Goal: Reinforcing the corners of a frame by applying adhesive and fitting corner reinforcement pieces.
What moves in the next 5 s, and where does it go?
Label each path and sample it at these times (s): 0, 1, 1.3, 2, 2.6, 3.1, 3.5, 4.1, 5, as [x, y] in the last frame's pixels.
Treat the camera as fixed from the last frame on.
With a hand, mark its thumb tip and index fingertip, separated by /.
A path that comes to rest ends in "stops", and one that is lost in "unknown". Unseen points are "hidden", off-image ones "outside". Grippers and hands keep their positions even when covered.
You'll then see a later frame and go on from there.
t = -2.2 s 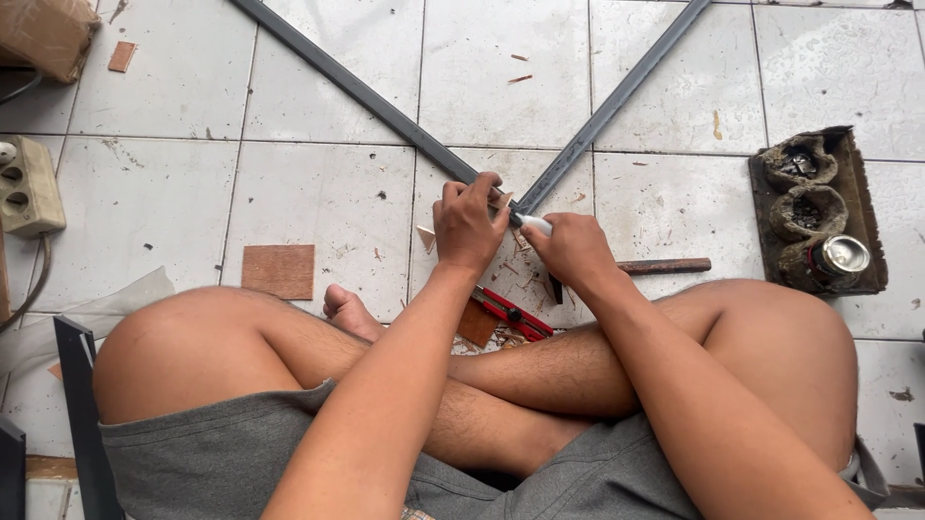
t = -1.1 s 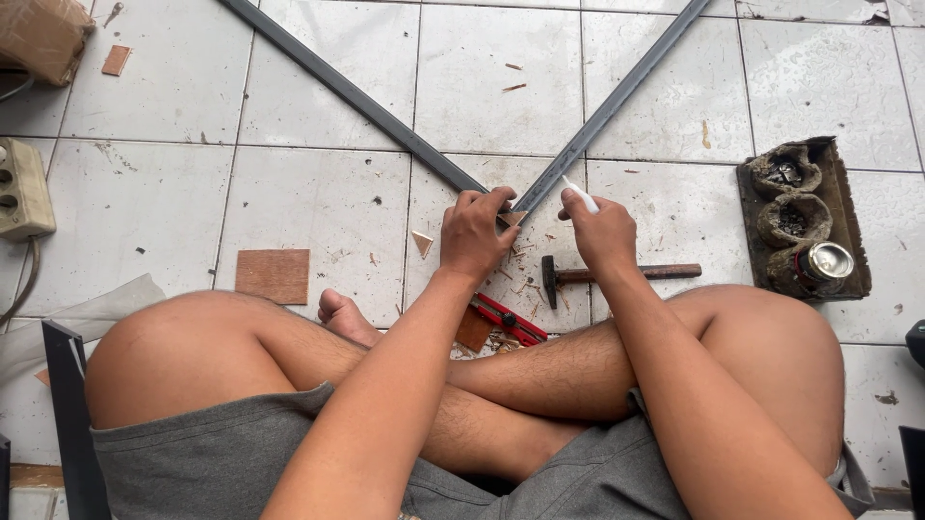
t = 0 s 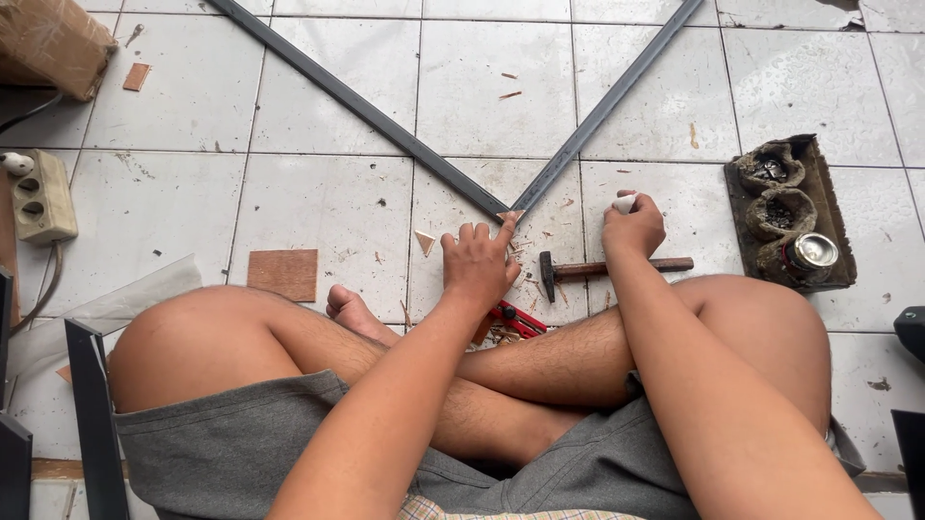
dark grey rectangular frame: [474, 79] [474, 79] [474, 79] [467, 53] [447, 40] [502, 61] [486, 60] [344, 79] [422, 70]
triangular wooden corner piece: [510, 217] [509, 217] [512, 217] hidden hidden hidden [267, 204] [44, 167] [186, 52]
left hand: [506, 259]/[509, 218] [505, 256]/[506, 218] [473, 217]/[470, 195] [451, 218]/[454, 232] [476, 216]/[467, 217] [460, 220]/[450, 217] [291, 169]/[296, 199] [339, 198]/[329, 201] [421, 244]/[425, 231]
right hand: [613, 214]/[623, 198] [536, 246]/[519, 214] [541, 226]/[545, 201] [507, 229]/[496, 183] [514, 199]/[526, 166] [610, 139]/[600, 135] [641, 151]/[619, 144] [544, 201]/[537, 218] [499, 211]/[500, 210]

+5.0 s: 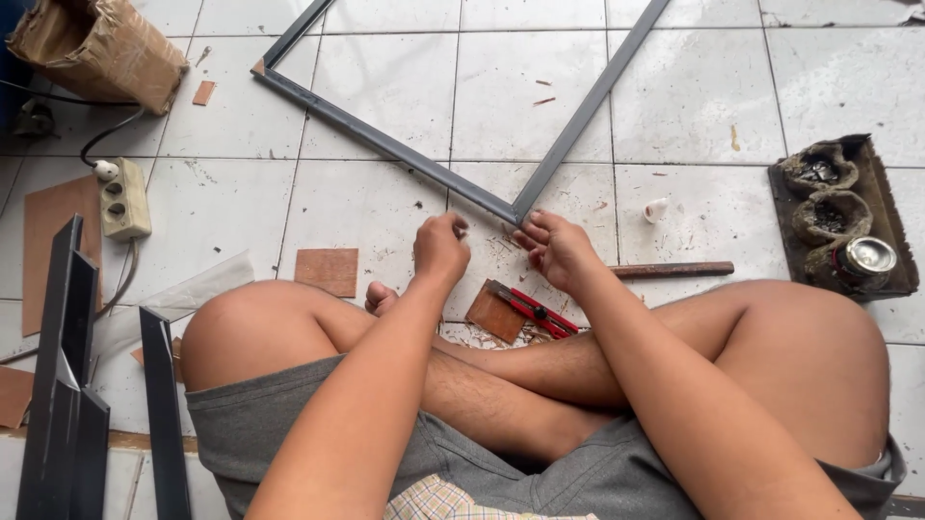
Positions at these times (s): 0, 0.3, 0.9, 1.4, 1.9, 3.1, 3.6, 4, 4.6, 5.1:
small white glue bottle: [655, 212] [655, 212] [665, 220] [654, 201] [559, 213] [541, 229] [541, 226] [534, 229] [532, 232] [570, 207]
triangular wooden corner piece: [462, 231] [485, 207] [532, 214] [527, 213] [519, 215] [504, 206] [505, 206] [498, 204] [497, 205] [522, 215]
left hand: [459, 245]/[463, 232] [476, 215]/[484, 206] [517, 221]/[531, 214] [521, 226]/[516, 215] [521, 226]/[511, 209] [505, 216]/[495, 208] [505, 215]/[494, 207] [500, 213]/[490, 205] [498, 216]/[488, 210] [523, 222]/[511, 214]
right hand: [535, 214]/[536, 213] [552, 209]/[553, 209] [655, 242]/[688, 218] [633, 197]/[639, 197] [547, 213]/[557, 216] [534, 236]/[541, 239] [535, 233]/[543, 238] [525, 232]/[534, 236] [525, 233]/[533, 244] [561, 205]/[556, 224]

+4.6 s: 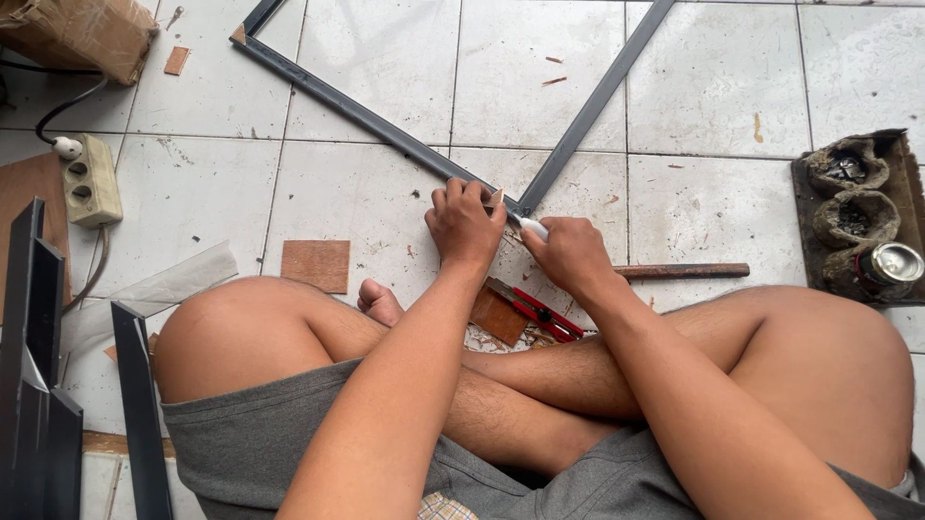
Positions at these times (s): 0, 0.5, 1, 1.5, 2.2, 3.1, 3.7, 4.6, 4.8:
small white glue bottle: [533, 228] [575, 200] [585, 193] [606, 186] [659, 192] stops
triangular wooden corner piece: [496, 198] [522, 208] [521, 208] [521, 211] [527, 219] [519, 225] [525, 231] stops
left hand: [497, 208]/[486, 202] [523, 215]/[510, 206] [520, 217]/[510, 207] [522, 220]/[510, 209] [532, 266]/[523, 222] [527, 272]/[521, 226] [524, 265]/[516, 205] [478, 289]/[460, 293] [466, 271]/[453, 279]
right hand: [527, 231]/[535, 242] [566, 199]/[559, 219] [574, 194]/[566, 209] [598, 180]/[585, 196] [648, 200]/[660, 185] [544, 242]/[529, 217] [552, 229]/[548, 191] [554, 258]/[557, 281] [550, 282]/[557, 293]

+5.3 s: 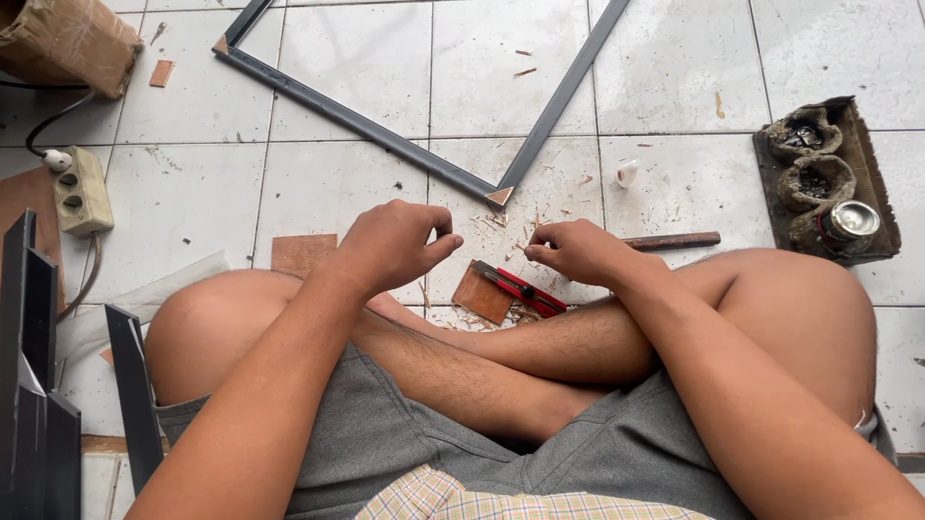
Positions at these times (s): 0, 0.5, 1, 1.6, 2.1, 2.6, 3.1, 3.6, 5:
dark grey rectangular frame: [428, 72] [428, 72] [428, 72] [435, 54] [441, 41] [457, 31] [491, 22] [556, 33] outside
triangular wooden corner piece: [221, 45] [221, 45] [221, 45] [221, 45] [221, 45] [234, 36] [208, 25] outside hidden
triangular wooden corner piece: [500, 196] [500, 196] [500, 196] [506, 190] [506, 187] [530, 183] [556, 217] [456, 243] hidden
left hand: [445, 239]/[439, 248] [443, 242]/[439, 248] [451, 247]/[447, 255] [496, 221]/[498, 196] [505, 206]/[497, 164] [522, 199]/[527, 157] [543, 182]/[511, 201] [454, 212]/[437, 202] [400, 64]/[388, 39]
right hand: [532, 250]/[537, 261] [531, 249]/[536, 260] [530, 246]/[534, 257] [528, 237]/[530, 249] [534, 225]/[534, 233] [552, 166]/[543, 190] [557, 173]/[555, 194] [635, 130]/[622, 126] outside

